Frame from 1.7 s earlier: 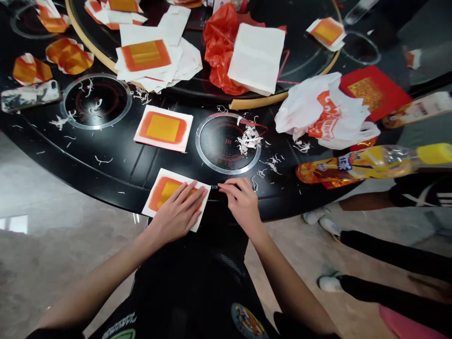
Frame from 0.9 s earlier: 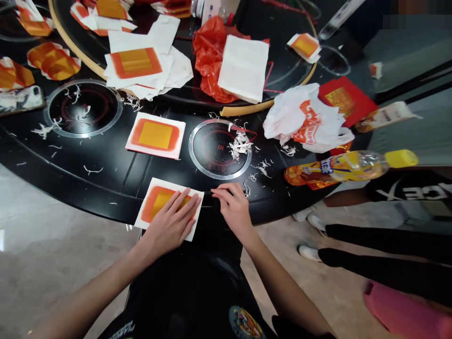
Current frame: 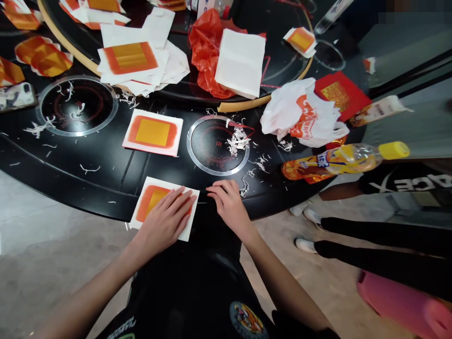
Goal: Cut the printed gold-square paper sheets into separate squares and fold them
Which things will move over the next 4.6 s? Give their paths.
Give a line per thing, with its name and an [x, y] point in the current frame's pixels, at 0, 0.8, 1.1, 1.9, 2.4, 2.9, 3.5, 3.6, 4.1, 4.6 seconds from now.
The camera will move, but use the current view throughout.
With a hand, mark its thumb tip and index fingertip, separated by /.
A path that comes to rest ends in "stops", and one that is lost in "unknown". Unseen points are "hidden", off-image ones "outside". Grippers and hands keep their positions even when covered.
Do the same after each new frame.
folded gold-square paper sheet: [164, 207] [163, 206] [163, 206] [164, 206] [163, 206] [163, 207] [163, 211] [163, 213] [109, 121] [153, 131]
black craft knife: [208, 192] [207, 192] [208, 193] [211, 185] [192, 177] [165, 166] [226, 152] stops
left hand: [189, 214]/[196, 194] [190, 213]/[198, 191] [190, 213]/[197, 194] [190, 218]/[198, 199] [191, 219]/[198, 198] [191, 218]/[197, 198] [188, 235]/[189, 208] [175, 233]/[187, 212] [138, 148]/[154, 122] [159, 147]/[178, 137]
right hand: [211, 191]/[204, 191] [211, 191]/[204, 192] [212, 190]/[203, 192] [206, 184]/[197, 187] [187, 175]/[180, 180] [166, 163]/[160, 170] [177, 202]/[165, 177] [186, 195]/[180, 168] [221, 191]/[221, 170] [220, 191]/[220, 170]

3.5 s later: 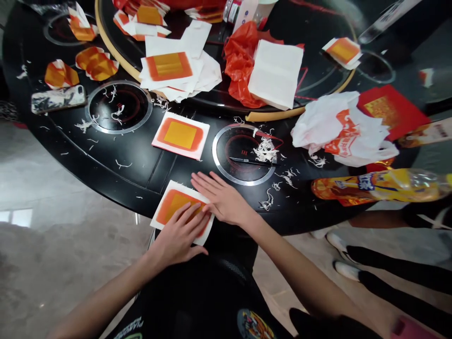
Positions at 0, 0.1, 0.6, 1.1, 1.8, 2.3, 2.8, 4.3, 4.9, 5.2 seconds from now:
folded gold-square paper sheet: [184, 213] [183, 214] [155, 124] [183, 134] hidden hidden hidden hidden hidden hidden
folded gold-square paper sheet: hidden hidden hidden hidden hidden hidden hidden [277, 68] [293, 56] [216, 190]
left hand: [207, 241]/[209, 214] [193, 237]/[207, 217] [172, 151]/[194, 128] [186, 150]/[205, 142] [209, 162]/[212, 153] [207, 157]/[209, 149] [207, 157]/[210, 149] [207, 157]/[210, 149] [205, 149]/[207, 123] [197, 181]/[213, 169]
right hand: [199, 206]/[190, 180] [208, 201]/[206, 173] [244, 202]/[248, 180] [243, 201]/[246, 179] [265, 100]/[263, 90] [267, 100]/[265, 91] [267, 101]/[264, 90] [273, 95]/[264, 95] [298, 101]/[299, 61] [236, 215]/[223, 198]

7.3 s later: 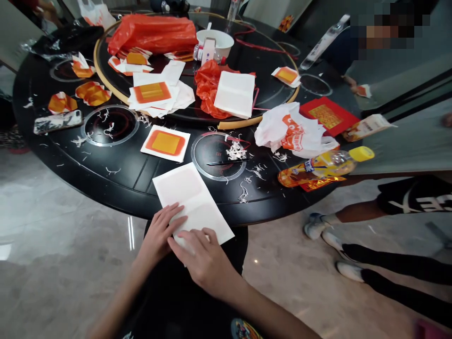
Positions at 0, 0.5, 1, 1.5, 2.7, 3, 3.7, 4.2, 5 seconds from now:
black craft knife: [225, 163] [225, 163] [225, 163] [225, 163] [225, 163] [225, 163] [224, 163] [216, 149] [213, 186]
folded gold-square paper sheet: [192, 206] [193, 207] [188, 193] [187, 193] [188, 191] [188, 199] [176, 205] [175, 200] [177, 201]
left hand: [176, 229]/[187, 219] [175, 222]/[180, 219] [176, 208]/[164, 190] [174, 210]/[170, 196] [181, 227]/[195, 211] [178, 229]/[193, 219] [172, 182]/[174, 188] [193, 187]/[194, 183] [189, 183]/[195, 185]
right hand: [187, 247]/[174, 236] [219, 211]/[210, 211] [209, 197]/[208, 192] [209, 198]/[205, 192] [194, 228]/[196, 203] [212, 226]/[207, 213] [227, 161]/[224, 156] [224, 148]/[220, 148] [220, 186]/[214, 186]

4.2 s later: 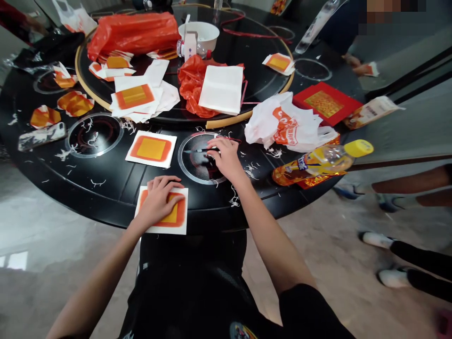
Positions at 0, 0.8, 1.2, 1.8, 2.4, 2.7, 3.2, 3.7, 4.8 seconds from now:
black craft knife: [205, 151] [202, 190] [202, 197] [202, 200] [193, 194] [188, 192] [188, 193] [181, 185] [221, 155]
folded gold-square paper sheet: [162, 208] [164, 209] [162, 209] [161, 210] [161, 211] [161, 210] [160, 210] [159, 210] [156, 224]
left hand: [181, 193]/[182, 188] [176, 190]/[183, 190] [180, 207]/[193, 196] [188, 224]/[193, 201] [188, 224]/[193, 200] [183, 219]/[192, 202] [176, 219]/[176, 193] [175, 219]/[175, 194] [151, 241]/[171, 213]
right hand: [211, 149]/[207, 149] [208, 190]/[202, 191] [203, 198]/[197, 196] [205, 197]/[197, 198] [192, 189]/[186, 193] [186, 187]/[181, 191] [186, 186]/[180, 191] [177, 180]/[173, 186] [209, 154]/[205, 149]

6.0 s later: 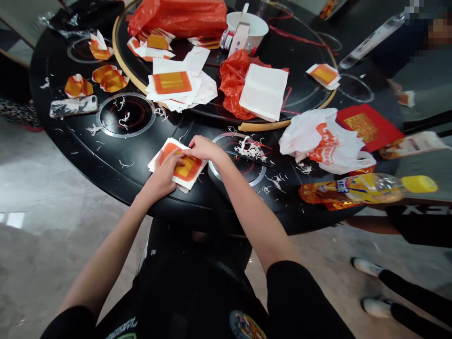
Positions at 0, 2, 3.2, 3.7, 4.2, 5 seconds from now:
stack of gold paper squares: [178, 166] hidden [277, 200] [279, 202] [336, 205] [408, 208]
left hand: [170, 178]/[185, 163] [227, 157]/[227, 158] [254, 158]/[255, 162] [269, 179]/[270, 188] [213, 144]/[218, 145] [259, 108]/[258, 107]

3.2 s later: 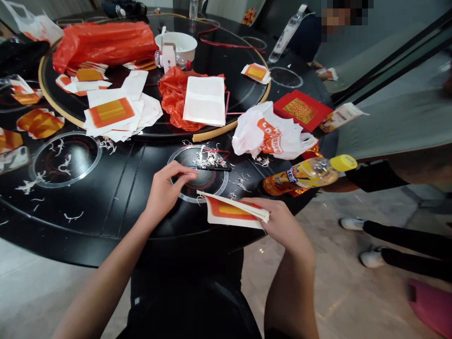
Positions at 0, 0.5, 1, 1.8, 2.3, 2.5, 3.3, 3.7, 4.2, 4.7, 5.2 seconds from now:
stack of gold paper squares: [234, 210] [230, 217] [283, 199] [346, 178] [391, 199] [434, 219] [159, 156] [163, 160] stops
white-backed paper sheet: hidden hidden hidden [208, 98] [211, 88] [209, 95] [198, 94] [200, 107] [204, 115] [202, 128] [208, 100]
left hand: [198, 176]/[201, 179] [215, 195]/[220, 204] [165, 167]/[172, 165] [203, 119]/[203, 117] [191, 97]/[195, 98] [194, 111]/[198, 111] [183, 95]/[189, 97] [183, 118]/[190, 121] [190, 134]/[195, 136] [194, 155]/[198, 157] [202, 121]/[205, 127]
right hand: [258, 212]/[236, 202] [248, 214]/[228, 209] unknown

